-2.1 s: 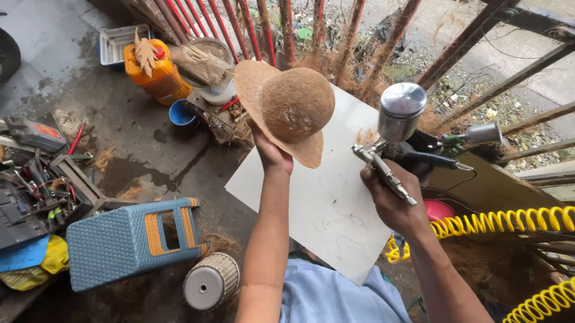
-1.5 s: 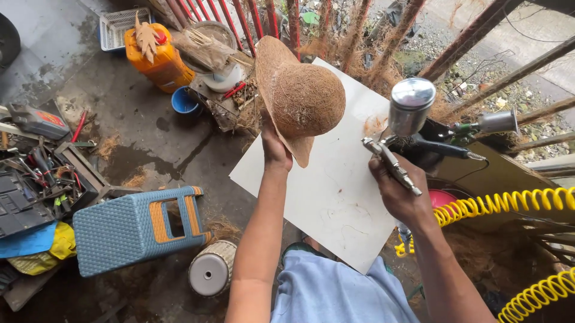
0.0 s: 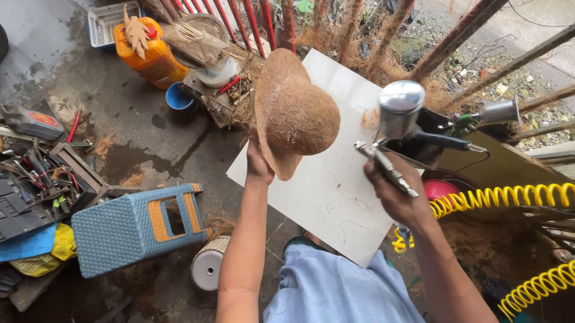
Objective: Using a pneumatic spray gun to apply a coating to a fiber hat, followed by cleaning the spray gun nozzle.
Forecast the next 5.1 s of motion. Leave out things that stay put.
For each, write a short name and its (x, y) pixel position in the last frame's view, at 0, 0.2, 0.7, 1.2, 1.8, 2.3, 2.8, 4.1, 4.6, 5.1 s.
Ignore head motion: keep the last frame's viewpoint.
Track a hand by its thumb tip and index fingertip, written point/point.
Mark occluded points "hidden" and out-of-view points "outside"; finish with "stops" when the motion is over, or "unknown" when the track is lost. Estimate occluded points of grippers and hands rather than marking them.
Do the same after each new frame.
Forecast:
brown fiber hat: (292, 115) (299, 120) (297, 120) (271, 104) (279, 96) (284, 103) (280, 104) (302, 161) (262, 141) (261, 106)
silver spray gun with metal cup: (390, 142) (361, 150) (361, 144) (351, 167) (414, 133) (431, 120) (440, 123) (354, 179) (346, 163) (353, 134)
left hand: (253, 118)/(282, 109) (266, 123)/(287, 121) (265, 123)/(283, 126) (274, 116)/(290, 117) (282, 125)/(292, 124) (285, 134)/(293, 131) (287, 138)/(291, 133) (274, 175)/(262, 170) (244, 136)/(246, 125) (242, 104)/(240, 90)
right hand: (365, 161)/(369, 175) (346, 172)/(353, 182) (345, 165)/(354, 181) (336, 188)/(352, 202) (390, 144)/(398, 171) (408, 133)/(415, 163) (410, 131)/(406, 152) (346, 196)/(352, 205) (331, 185)/(332, 188) (336, 152)/(342, 171)

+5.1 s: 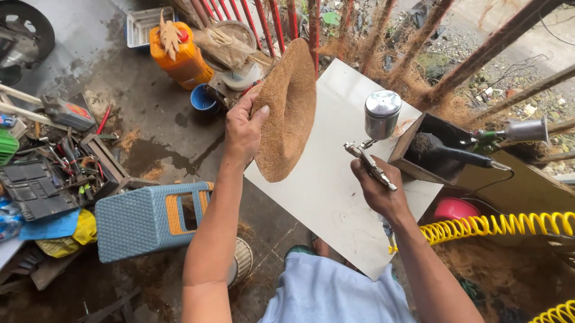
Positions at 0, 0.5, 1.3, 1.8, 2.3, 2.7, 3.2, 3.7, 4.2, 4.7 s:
brown fiber hat: (287, 110) (292, 101) (322, 109) (341, 93) (323, 56) (341, 43) (344, 50) (342, 52) (343, 57) (338, 64)
silver spray gun with metal cup: (374, 144) (367, 142) (391, 152) (391, 141) (404, 124) (426, 117) (415, 116) (396, 115) (385, 114) (388, 112)
left hand: (269, 107)/(268, 94) (271, 99)/(268, 86) (291, 115)/(292, 100) (304, 91)/(307, 81) (303, 50)/(309, 40) (306, 39)/(310, 31) (304, 48)/(305, 40) (300, 55)/(301, 45) (303, 61)/(304, 51) (304, 63)/(306, 55)
right hand: (356, 160)/(360, 179) (348, 161)/(355, 180) (376, 170)/(378, 187) (372, 157)/(372, 173) (381, 130)/(373, 156) (400, 121)/(388, 149) (392, 125)/(387, 154) (375, 125)/(379, 156) (361, 123)/(367, 153) (366, 129)/(370, 152)

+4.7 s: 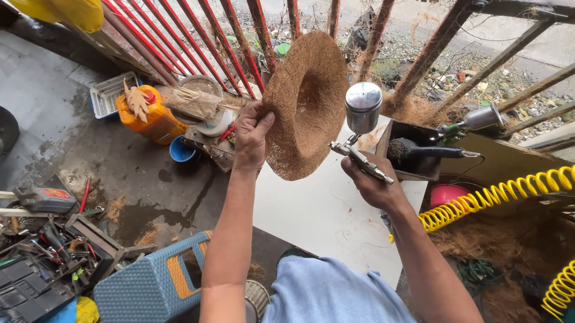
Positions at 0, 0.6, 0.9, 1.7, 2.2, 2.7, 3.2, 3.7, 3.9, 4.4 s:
brown fiber hat: (304, 105) (293, 103) (300, 107) (286, 130) (284, 135) (280, 136) (277, 135) stops
silver spray gun with metal cup: (359, 136) (384, 130) (395, 139) (361, 146) (320, 165) (318, 165) (316, 166) (309, 165) (308, 162) (316, 156)
left hand: (272, 111)/(272, 104) (258, 114)/(257, 106) (252, 131)/(247, 123) (248, 148)/(247, 141) (260, 152)/(257, 146) (257, 155)/(254, 148) stops
right hand: (345, 156)/(354, 176) (364, 140)/(362, 156) (373, 142)/(365, 148) (343, 156)/(346, 165) (310, 178)/(317, 191) (308, 178)/(317, 192) (304, 178)/(314, 194) (297, 178)/(308, 194) (296, 175)/(306, 192) (302, 168)/(312, 185)

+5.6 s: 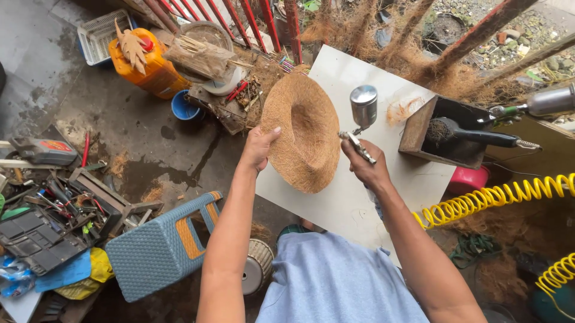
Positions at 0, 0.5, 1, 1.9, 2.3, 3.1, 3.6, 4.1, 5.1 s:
brown fiber hat: (301, 132) (302, 136) (305, 136) (288, 136) stops
silver spray gun with metal cup: (360, 129) (336, 149) (351, 141) (323, 122) (319, 119) (328, 111) (323, 111) (335, 107) (341, 112)
left hand: (281, 128)/(280, 121) (260, 159)/(276, 150) (295, 152)/(288, 143) (265, 146)/(258, 122) (264, 147)/(257, 124) (262, 150)/(256, 127) (261, 151)/(256, 127) (259, 152)/(254, 128) (256, 152)/(251, 128)
right hand: (343, 141)/(349, 159) (322, 160)/(325, 171) (336, 154)/(339, 167) (313, 138)/(318, 150) (306, 137)/(315, 150) (315, 127)/(323, 142) (309, 128)/(319, 142) (320, 121)/(329, 137) (326, 126)/(334, 142)

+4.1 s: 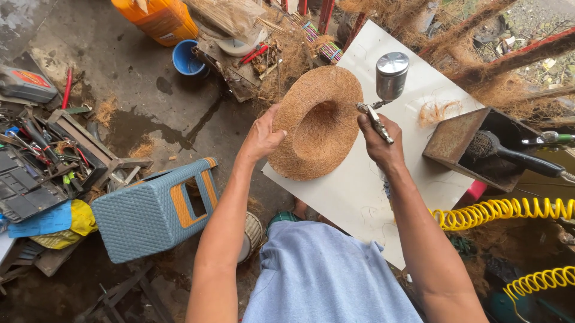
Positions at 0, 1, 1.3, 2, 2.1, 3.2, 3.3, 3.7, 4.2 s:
brown fiber hat: (315, 123) (314, 122) (313, 122) (309, 123) (308, 122) (301, 132) (300, 134) (314, 106) (319, 137)
silver spray gun with metal cup: (382, 101) (384, 107) (383, 109) (346, 115) (345, 119) (406, 119) (405, 121) (404, 129) (371, 148)
left hand: (283, 135)/(280, 106) (279, 135)/(277, 106) (279, 134)/(277, 105) (282, 136)/(280, 104) (282, 131)/(279, 102) (290, 123)/(318, 96) (288, 125)/(315, 99) (283, 115)/(284, 75) (281, 136)/(273, 118)
right hand: (362, 115)/(366, 134) (364, 120)/(369, 139) (363, 121)/(367, 140) (328, 133)/(337, 146) (330, 139)/(337, 147) (383, 137)/(386, 151) (383, 137)/(385, 152) (381, 141)/(378, 153) (356, 162)/(358, 171)

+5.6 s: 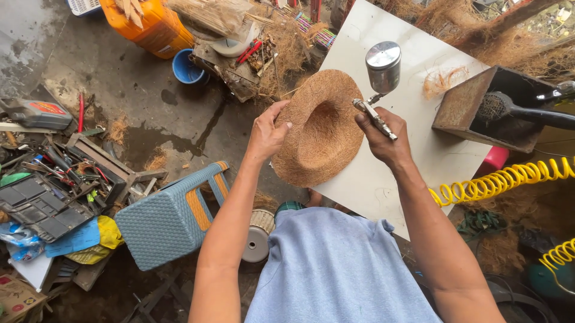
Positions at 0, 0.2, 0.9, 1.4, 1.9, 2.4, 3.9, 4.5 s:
brown fiber hat: (318, 128) (317, 129) (317, 129) (317, 128) (316, 127) (313, 127) (321, 125) (344, 111)
silver spray gun with metal cup: (377, 96) (370, 99) (378, 96) (378, 101) (369, 110) (355, 122) (356, 142) (401, 115)
left hand: (289, 126)/(289, 103) (289, 127)/(289, 103) (286, 129)/(286, 105) (284, 128)/(285, 105) (283, 127)/(283, 103) (283, 127)/(283, 103) (320, 97)/(314, 71) (309, 126)/(303, 99)
right hand: (358, 114)/(366, 128) (351, 117)/(361, 131) (357, 113)/(367, 127) (358, 117)/(368, 133) (351, 125)/(360, 138) (338, 139)/(350, 150) (346, 165)/(353, 163) (385, 137)/(388, 144)

